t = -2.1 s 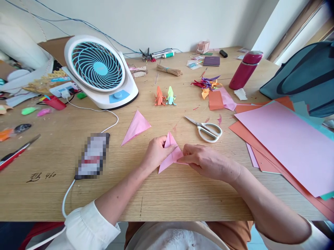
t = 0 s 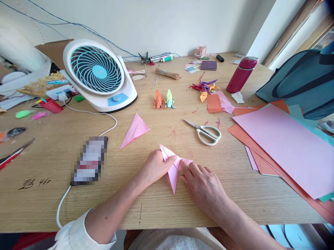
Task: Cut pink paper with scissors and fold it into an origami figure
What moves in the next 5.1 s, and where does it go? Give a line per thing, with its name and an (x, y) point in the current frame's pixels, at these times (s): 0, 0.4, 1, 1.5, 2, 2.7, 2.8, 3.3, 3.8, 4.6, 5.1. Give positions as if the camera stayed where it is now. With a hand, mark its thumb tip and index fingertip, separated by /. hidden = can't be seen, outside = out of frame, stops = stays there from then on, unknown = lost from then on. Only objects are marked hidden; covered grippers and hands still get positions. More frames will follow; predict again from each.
folded pink origami paper: (174, 166) (175, 166) (175, 166) (178, 170) (184, 168) (185, 166) (185, 166) (183, 166) (184, 167) (184, 170) (176, 166)
left hand: (174, 157)/(169, 166) (180, 157)/(173, 168) (163, 140)/(180, 163) (177, 164)/(185, 164) (182, 177)/(188, 164) (188, 186)/(188, 163) (188, 185)/(187, 162) (186, 182)/(185, 161) (185, 183)/(184, 159) (183, 166)/(183, 157) (180, 156)/(175, 160)
right hand: (184, 175)/(184, 173) (183, 176)/(184, 174) (184, 183)/(186, 182) (183, 188)/(186, 188) (202, 206)/(193, 202) (193, 181)/(194, 161) (192, 179)/(197, 159) (194, 175)/(198, 156) (194, 175)/(199, 155) (196, 164)/(194, 150) (183, 153)/(187, 157)

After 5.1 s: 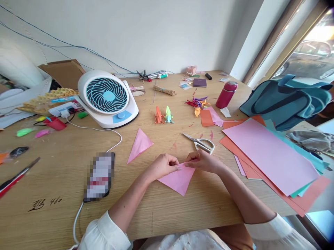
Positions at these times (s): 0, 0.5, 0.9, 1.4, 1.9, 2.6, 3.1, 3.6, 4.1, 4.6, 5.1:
folded pink origami paper: (180, 177) (179, 183) (181, 179) (184, 177) (185, 180) stops
left hand: (183, 168)/(179, 172) (182, 174)/(182, 173) (178, 168)/(177, 174) (164, 165)/(160, 171) (161, 162)/(162, 165) (180, 179)/(183, 173) (179, 175)/(181, 174) (180, 175)/(183, 172) (181, 176)/(183, 173) (180, 176)/(182, 173) (178, 177)/(182, 173)
right hand: (185, 165)/(188, 168) (187, 171)/(187, 172) (188, 169)/(191, 171) (192, 167)/(196, 170) (194, 168)/(197, 172) (199, 167)/(197, 162) (197, 164)/(199, 154) (200, 162)/(203, 154) (198, 163)/(200, 158) (201, 165)/(198, 165) (192, 168)/(192, 161)

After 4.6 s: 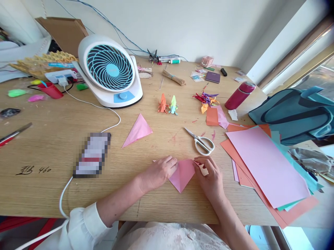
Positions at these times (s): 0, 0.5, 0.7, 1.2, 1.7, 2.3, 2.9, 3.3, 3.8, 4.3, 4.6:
left hand: (173, 170)/(177, 167) (172, 170)/(176, 167) (172, 170)/(177, 166) (173, 171)/(178, 165) (175, 169)/(179, 165) (174, 169)/(179, 166) (179, 174)/(179, 167) (178, 174)/(179, 168) (178, 174)/(183, 166) stops
right hand: (197, 164)/(194, 163) (187, 164)/(189, 157) (184, 164)/(187, 157) (189, 166)/(185, 165) (190, 175)/(183, 170) (193, 182)/(184, 176) (194, 184)/(183, 178) stops

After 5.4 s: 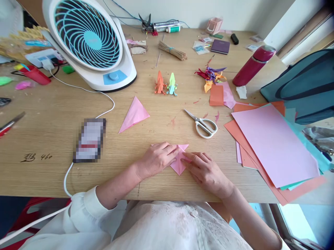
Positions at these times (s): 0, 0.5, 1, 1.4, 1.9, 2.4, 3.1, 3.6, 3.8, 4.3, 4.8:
left hand: (176, 158)/(181, 150) (174, 156)/(182, 149) (175, 157)/(185, 149) (173, 156)/(184, 151) (174, 157)/(183, 151) (173, 156)/(182, 152) (172, 159)/(182, 153) (182, 170)/(183, 154) (182, 168)/(181, 156) (179, 166)/(184, 151) (183, 166)/(184, 152)
right hand: (190, 167)/(182, 162) (190, 168)/(181, 162) (191, 168)/(181, 162) (191, 168)/(181, 163) (191, 168)/(180, 163) (192, 176)/(180, 171) (191, 177)/(180, 172) (191, 177)/(179, 173) (191, 177)/(178, 172) (191, 176)/(179, 171) (195, 179)/(183, 173)

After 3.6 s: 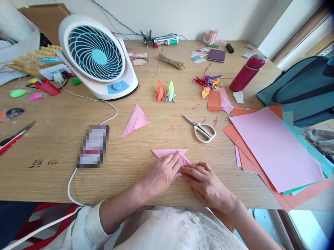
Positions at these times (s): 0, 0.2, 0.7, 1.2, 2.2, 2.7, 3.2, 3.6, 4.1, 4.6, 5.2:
right hand: (191, 182)/(178, 177) (191, 181)/(177, 177) (191, 180)/(178, 176) (194, 183)/(183, 178) (187, 159)/(181, 157) (191, 160)/(183, 159) (192, 160)/(182, 158) (193, 161)/(181, 157) (193, 162)/(181, 159) (194, 162)/(181, 158) (198, 164)/(184, 161)

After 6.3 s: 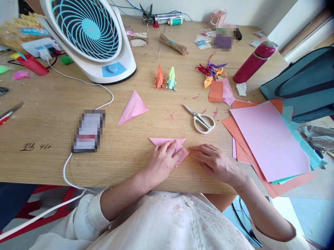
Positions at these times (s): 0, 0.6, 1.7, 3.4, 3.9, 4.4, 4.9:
left hand: (177, 162)/(183, 150) (179, 161)/(184, 151) (178, 168)/(183, 148) (176, 164)/(182, 149) (179, 169)/(181, 152) (165, 159)/(178, 158) (171, 156)/(177, 156)
right hand: (199, 159)/(188, 156) (194, 165)/(184, 157) (181, 169)/(177, 162) unknown

